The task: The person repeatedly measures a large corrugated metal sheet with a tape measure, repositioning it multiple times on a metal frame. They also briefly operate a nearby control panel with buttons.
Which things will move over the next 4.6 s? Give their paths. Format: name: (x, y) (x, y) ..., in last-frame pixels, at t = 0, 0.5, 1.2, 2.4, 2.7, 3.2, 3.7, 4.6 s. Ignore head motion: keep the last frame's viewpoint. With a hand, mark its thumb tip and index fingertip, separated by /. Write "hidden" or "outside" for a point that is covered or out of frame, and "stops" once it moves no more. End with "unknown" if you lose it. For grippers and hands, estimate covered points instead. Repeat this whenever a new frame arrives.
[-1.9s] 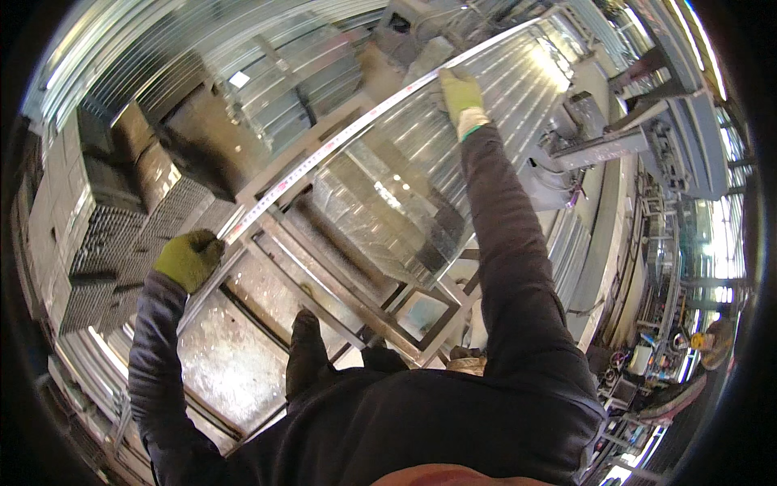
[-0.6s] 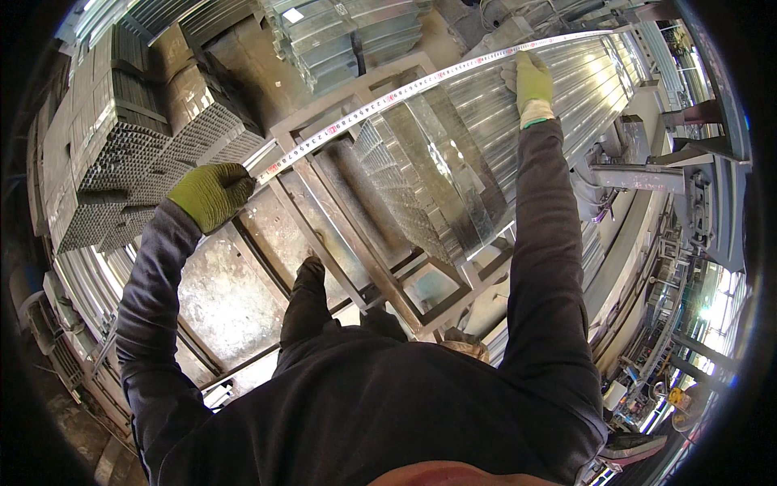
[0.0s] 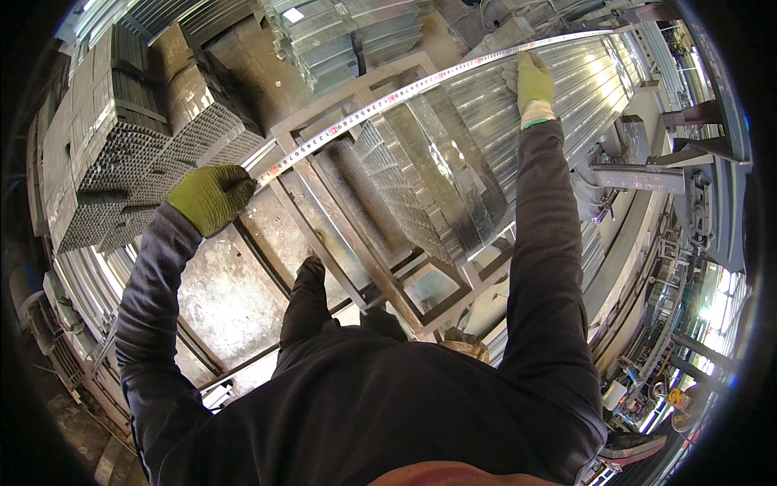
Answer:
tape measure: (240, 192) (241, 193) (242, 193) (256, 195) (264, 195) (249, 186) (258, 176) (221, 226)
left hand: (248, 187)/(246, 185) (249, 192)/(247, 185) (249, 189)/(248, 183) (261, 191)/(256, 193) (269, 193)/(263, 194) (254, 186)/(248, 187) (262, 174)/(256, 176) (225, 228)/(224, 226)

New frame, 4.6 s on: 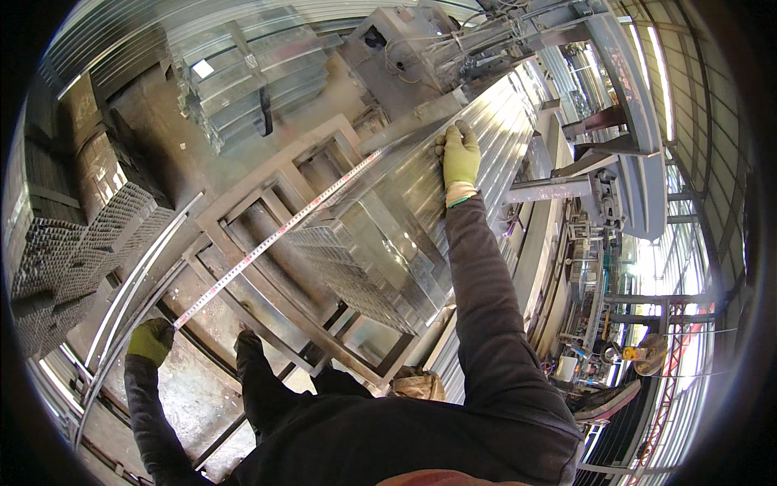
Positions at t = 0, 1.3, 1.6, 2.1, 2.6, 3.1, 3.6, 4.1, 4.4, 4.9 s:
tape measure: (164, 330) (177, 312) (176, 312) (189, 307) (192, 319) (189, 318) (164, 328) (197, 299) (212, 291) (216, 285)
left hand: (168, 332)/(167, 330) (181, 311)/(181, 309) (182, 309)/(181, 307) (195, 305)/(192, 306) (197, 316)/(195, 318) (194, 316)/(190, 317) (169, 324)/(167, 326) (203, 296)/(199, 298) (216, 287)/(213, 290) (222, 281)/(218, 284)
right hand: (452, 126)/(452, 122) (453, 127)/(454, 123) (453, 126)/(454, 122) (421, 127)/(420, 119) (347, 178)/(349, 172) (356, 188)/(358, 184) (333, 201)/(334, 198) (362, 182)/(363, 178) (333, 178)/(332, 169) (371, 174)/(372, 148)

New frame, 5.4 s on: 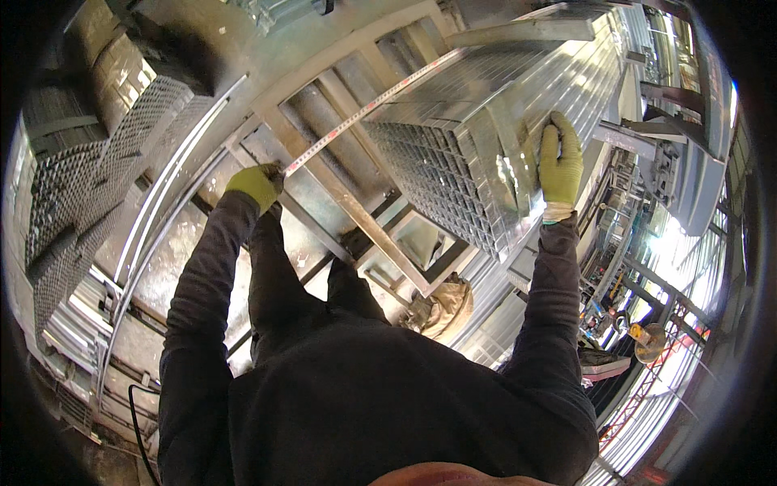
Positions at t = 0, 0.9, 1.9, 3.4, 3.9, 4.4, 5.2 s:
tape measure: (272, 180) (270, 187) (273, 169) (285, 153) (286, 151) (308, 132) (312, 128)
left hand: (282, 174)/(276, 175) (280, 182)/(271, 183) (283, 166)/(275, 168) (295, 147)/(291, 142) (297, 146)/(292, 141) (318, 134)/(306, 134) (321, 130)/(314, 128)

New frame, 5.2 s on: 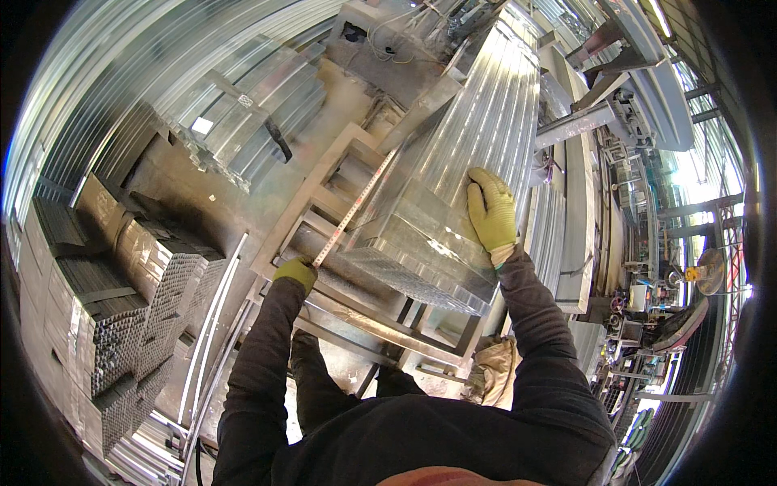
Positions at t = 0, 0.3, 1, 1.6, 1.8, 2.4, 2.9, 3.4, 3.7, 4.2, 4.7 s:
tape measure: (307, 269) (306, 262) (310, 255) (313, 258) (316, 260) (326, 263) (328, 266) (331, 262) stops
left hand: (314, 268)/(309, 267) (311, 266)/(307, 264) (316, 257)/(315, 253) (319, 259)/(318, 256) (324, 260)/(322, 262) (332, 262)/(330, 261) (330, 263)/(330, 261) (332, 260)/(331, 261) (331, 257)/(331, 258) (331, 266)/(329, 264) (333, 265)/(332, 263)
right hand: (476, 186)/(476, 174) (477, 186)/(476, 174) (476, 185)/(475, 175) (469, 81)/(468, 72) (458, 83)/(458, 70) (398, 111)/(397, 109) (409, 133)/(414, 128) (405, 128)/(409, 124) (403, 123)/(408, 119) (343, 83)/(346, 73) (461, 144)/(460, 127)

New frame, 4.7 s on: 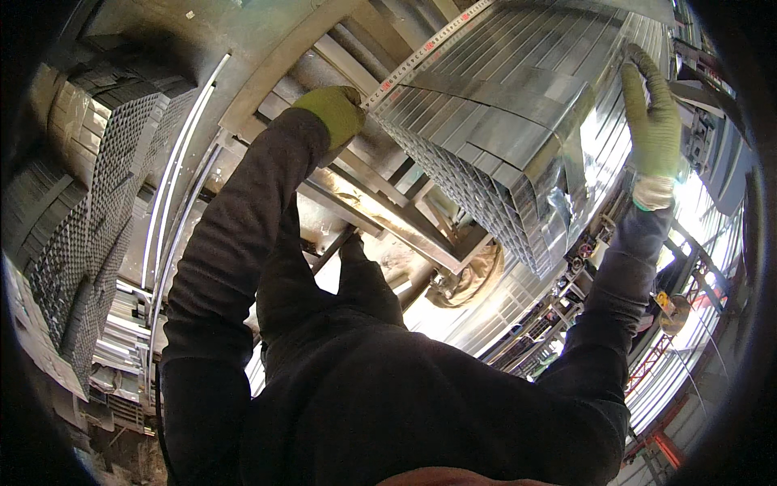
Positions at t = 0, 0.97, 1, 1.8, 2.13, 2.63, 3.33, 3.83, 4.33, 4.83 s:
tape measure: (350, 112) (327, 112) (329, 110) (430, 266) outside outside outside (274, 407) (367, 386) (381, 339)
left hand: (350, 120)/(347, 115) (348, 117)/(338, 114) (347, 114)/(336, 109) (538, 209)/(558, 133) outside outside outside/(232, 478) (282, 396)/(279, 381) (370, 370)/(372, 354) (390, 320)/(397, 314)
right hand: (629, 73)/(632, 51) (623, 83)/(629, 67) (624, 82)/(630, 66) (611, 68)/(616, 55) (609, 61)/(608, 45) (525, 133)/(477, 73) unknown

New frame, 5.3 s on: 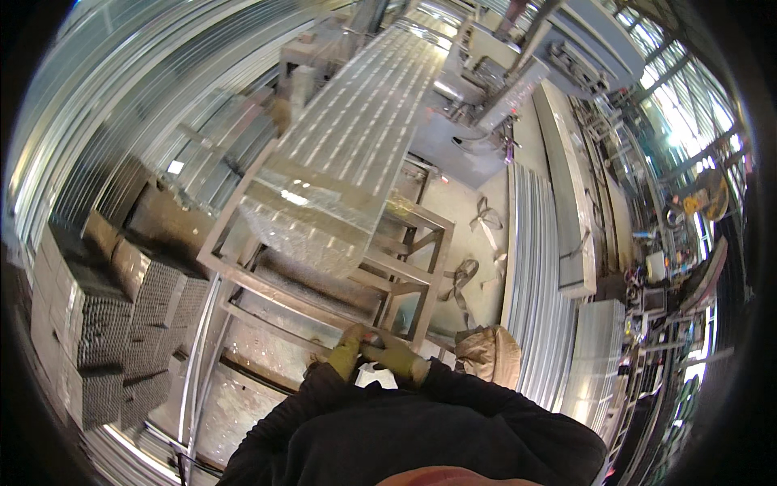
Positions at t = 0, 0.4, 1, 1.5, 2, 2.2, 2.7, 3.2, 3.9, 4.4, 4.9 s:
tape measure: (368, 344) (442, 313) (464, 301) (466, 292) (509, 277) (530, 283) (553, 222) (569, 193) (587, 158) (572, 112) (563, 96)
left hand: (359, 331)/(367, 325) (412, 249)/(402, 223) (344, 193)/(336, 160) (352, 197)/(344, 164) (347, 187)/(331, 157) (387, 167)/(367, 149) (508, 153)/(507, 145) (576, 190)/(570, 192) (591, 159)/(587, 157) (574, 110)/(565, 104) (558, 101)/(550, 100)
right hand: (361, 348)/(365, 338) (445, 313)/(434, 312) (466, 301)/(459, 302) (469, 292)/(461, 294) (510, 278)/(503, 279) (530, 283)/(524, 281) (556, 223)/(550, 221) (568, 196)/(566, 197) (585, 158)/(583, 156) (571, 106)/(567, 109) (561, 89)/(558, 93)

